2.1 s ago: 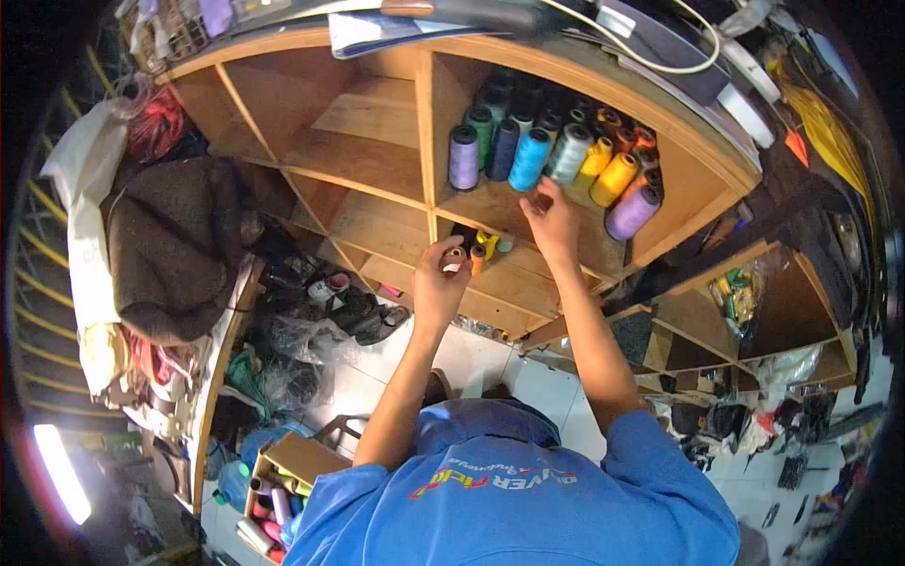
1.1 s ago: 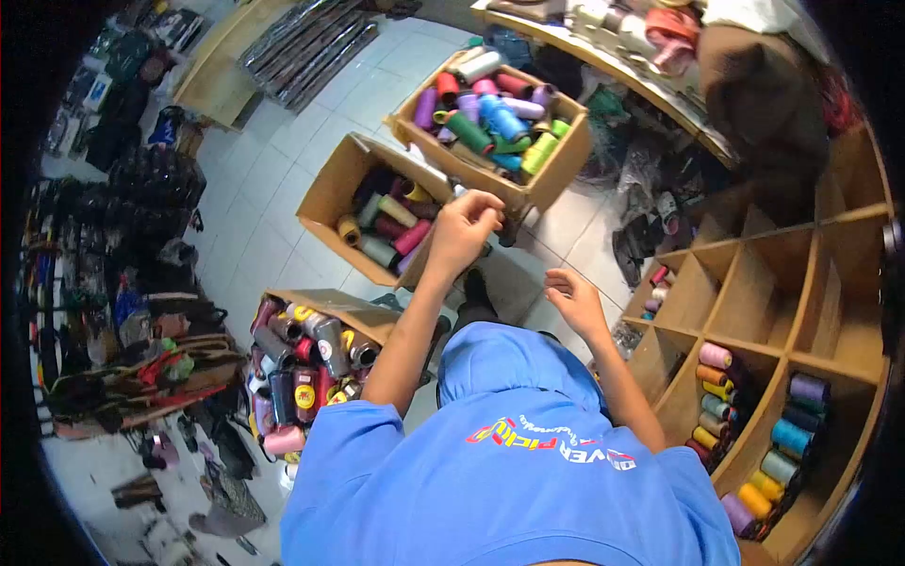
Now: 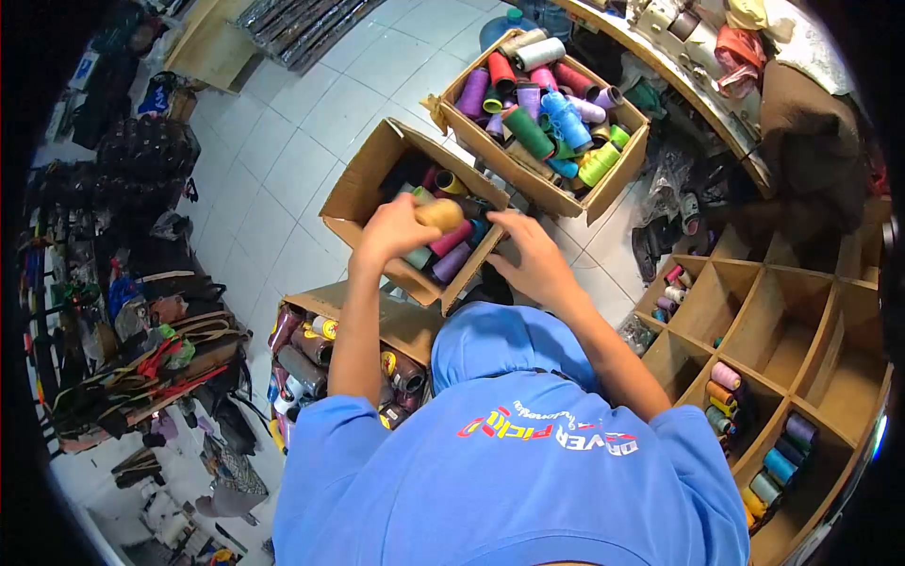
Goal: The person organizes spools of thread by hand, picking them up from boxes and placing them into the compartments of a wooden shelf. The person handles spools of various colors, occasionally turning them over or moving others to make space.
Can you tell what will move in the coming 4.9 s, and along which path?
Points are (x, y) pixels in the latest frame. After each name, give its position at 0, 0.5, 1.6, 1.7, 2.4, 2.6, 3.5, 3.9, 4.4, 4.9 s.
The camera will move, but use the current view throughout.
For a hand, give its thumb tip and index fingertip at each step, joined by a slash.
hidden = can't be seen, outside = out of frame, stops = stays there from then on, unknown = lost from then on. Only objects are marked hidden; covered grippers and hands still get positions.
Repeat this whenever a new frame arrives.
tan thread spool: (438, 215) (546, 253) (746, 408) (750, 429) (767, 490) stops
pale mint thread spool: (417, 256) (417, 256) (697, 270) (735, 309) (766, 434) (771, 419) (755, 484) (752, 515) (752, 505) (752, 504)
left hand: (436, 234)/(413, 210) (417, 205)/(399, 212) (666, 256)/(662, 190) (721, 288)/(723, 241) (765, 434)/(777, 423) (773, 419)/(782, 411) (749, 477)/(781, 473) (744, 495)/(757, 494) (734, 492)/(751, 493) (733, 492)/(752, 491)
right hand: (493, 260)/(495, 217) (537, 268)/(546, 224) (742, 413)/(747, 377) (745, 435)/(757, 408) (770, 485)/(765, 498) (772, 485)/(767, 500) (762, 481)/(761, 493) (759, 518)/(759, 528) (759, 506)/(768, 510) (756, 517)/(760, 520)

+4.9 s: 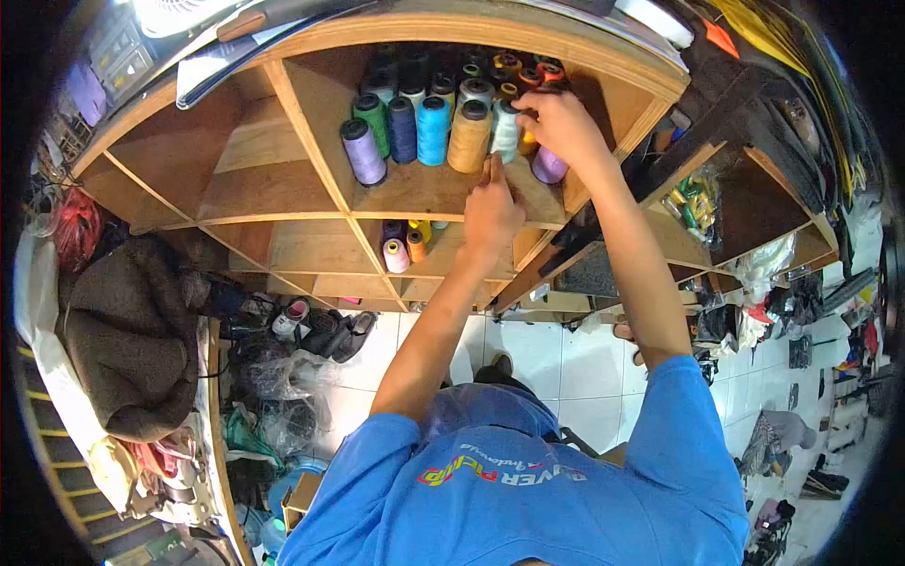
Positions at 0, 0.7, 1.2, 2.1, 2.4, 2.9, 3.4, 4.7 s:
pink thread spool: hidden hidden hidden (463, 546) (467, 553) outside outside (407, 560)
left hand: (512, 198)/(490, 154) (484, 255)/(487, 237) (421, 435)/(401, 426) (480, 547)/(474, 548) (482, 552)/(475, 560) outside outside outside/(403, 565)
right hand: (521, 119)/(519, 103) (506, 248)/(496, 247) (434, 439)/(432, 440) outside outside outside outside (386, 510)/(371, 499)

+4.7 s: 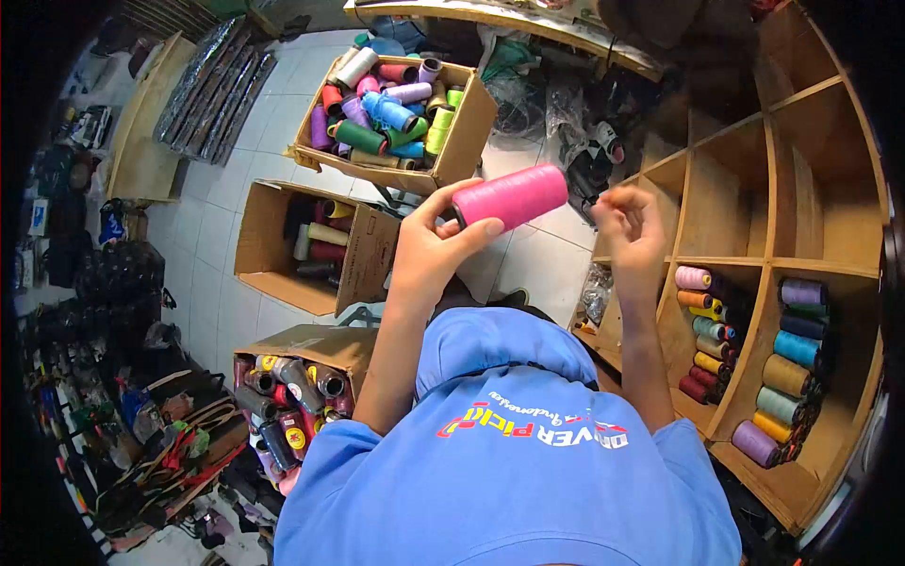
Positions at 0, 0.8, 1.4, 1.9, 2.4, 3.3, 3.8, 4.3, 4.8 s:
pink thread spool: (511, 200) (507, 165) (548, 161) (501, 159) (462, 160) (650, 267) (765, 419) (756, 418) (764, 418)
cream thread spool with green core: (328, 235) (328, 235) (328, 235) (332, 235) (335, 235) (568, 197) (723, 376) (734, 333) (769, 296)
left hand: (498, 226)/(479, 187) (455, 185)/(448, 157) (466, 200)/(467, 183) (314, 196)/(311, 191) (320, 237)/(321, 224) (548, 230)/(567, 205) (704, 388)/(718, 370) (717, 344)/(724, 329) (750, 305)/(757, 285)
right hand: (599, 209)/(610, 197) (532, 161)/(528, 155) (577, 157)/(566, 159) (509, 145)/(510, 145) (441, 134)/(452, 138) (671, 276)/(706, 263) (780, 427)/(798, 433) (774, 421)/(787, 431) (792, 410)/(811, 419)

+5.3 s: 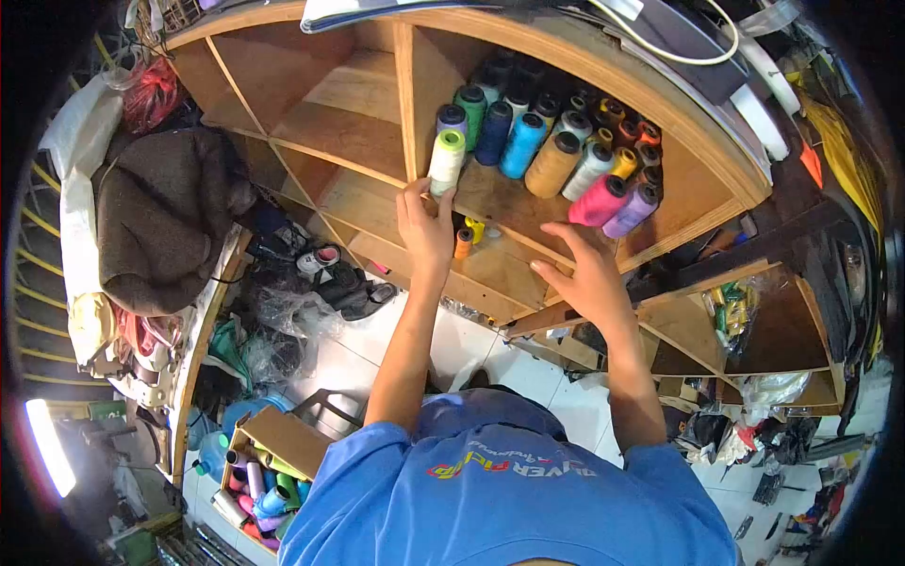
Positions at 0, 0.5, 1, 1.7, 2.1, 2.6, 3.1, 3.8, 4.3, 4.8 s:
pale blue-grey thread spool: outside outside outside outside outside outside (368, 559) outside outside (461, 377)
navy thread spool: hidden hidden hidden hidden hidden outside (357, 560) outside outside (383, 423)
left hand: (450, 192)/(426, 179) (448, 192)/(423, 188) (419, 354)/(412, 347) outside (373, 565)/outside (366, 564)/outside (376, 558)/(369, 562) outside outside (432, 451)/(414, 427)
right hand: (540, 264)/(551, 226) (546, 300)/(555, 264) (493, 379)/(479, 359) (379, 519)/(366, 521) (376, 539)/(364, 536) (371, 536)/(360, 530) (373, 529)/(362, 522) (370, 539)/(360, 535) outside/(324, 556) (469, 379)/(461, 333)

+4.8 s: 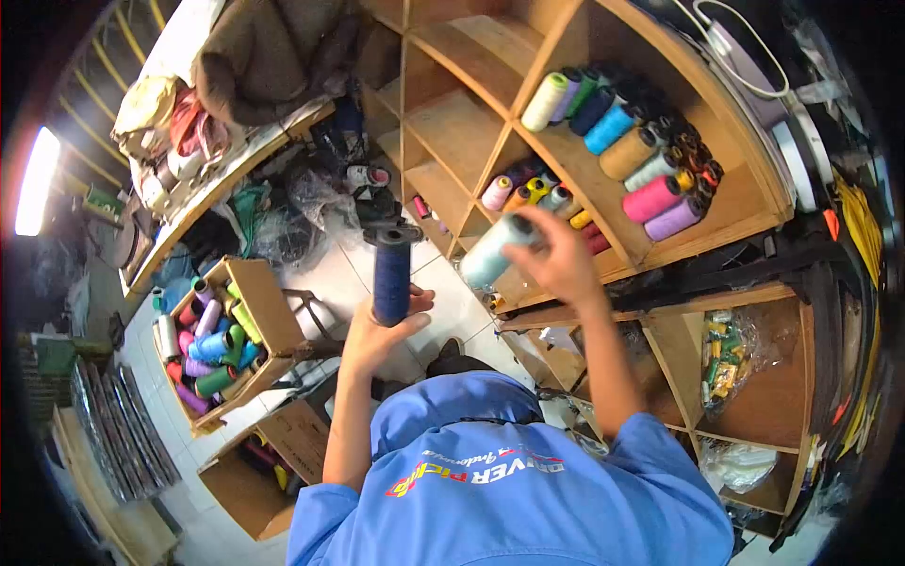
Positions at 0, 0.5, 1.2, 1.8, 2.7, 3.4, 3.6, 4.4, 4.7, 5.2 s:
pale blue-grey thread spool: (496, 252) (583, 116) stops
navy thread spool: (392, 277) (460, 275) (525, 208) (563, 121) stops
yellow thread spool: (263, 433) (263, 433) (263, 433) (263, 433) (263, 433) (263, 433) (263, 433) (256, 463) (262, 458) (284, 426)
left hand: (426, 322)/(419, 294) (487, 317)/(478, 288) (533, 247)/(519, 229) (547, 150)/(531, 136) (496, 179)/(489, 172) (198, 467)/(198, 461) (244, 455)/(241, 458) (246, 481)/(244, 475) (254, 484)/(248, 467) (259, 451)/(257, 443)
right hand: (506, 251)/(516, 213) (585, 110)/(607, 94) (566, 173)/(558, 158) (573, 105)/(582, 95) (585, 130)/(582, 114) (349, 389)/(341, 385) (316, 391)/(312, 385) (275, 419)/(272, 408) (260, 444)/(257, 432) (286, 413)/(284, 402)

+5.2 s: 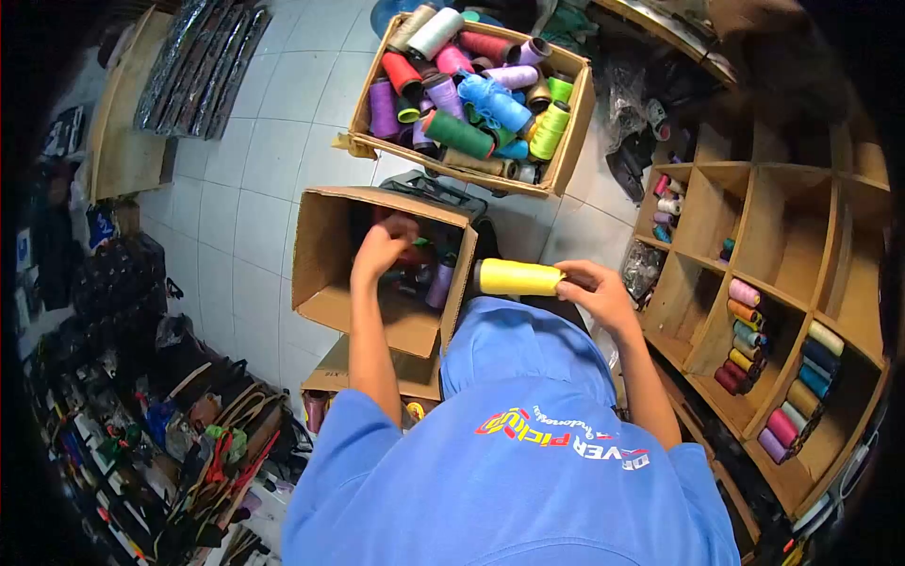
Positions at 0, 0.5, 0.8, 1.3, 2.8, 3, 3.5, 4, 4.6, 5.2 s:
yellow thread spool: (519, 277) (623, 276) (719, 320) (807, 407) (810, 383) stops
dark brown thread spool: hidden hidden (458, 276) (778, 383) (810, 370) stops
left hand: (418, 241)/(417, 227) (436, 250)/(438, 230) (445, 258)/(441, 228) (782, 397)/(794, 376) (798, 383)/(812, 366) (798, 389)/(808, 372) (749, 312)/(760, 309) (372, 256)/(365, 245) (386, 275)/(381, 249) (417, 271)/(416, 240)
right hand: (561, 287)/(557, 268) (661, 302)/(665, 277) (747, 355)/(755, 337) (815, 426)/(823, 420) (819, 404)/(827, 399) (824, 408)/(832, 404) (791, 411)/(796, 400) (588, 332)/(581, 323) (570, 298)/(568, 288) (589, 291)/(589, 280)

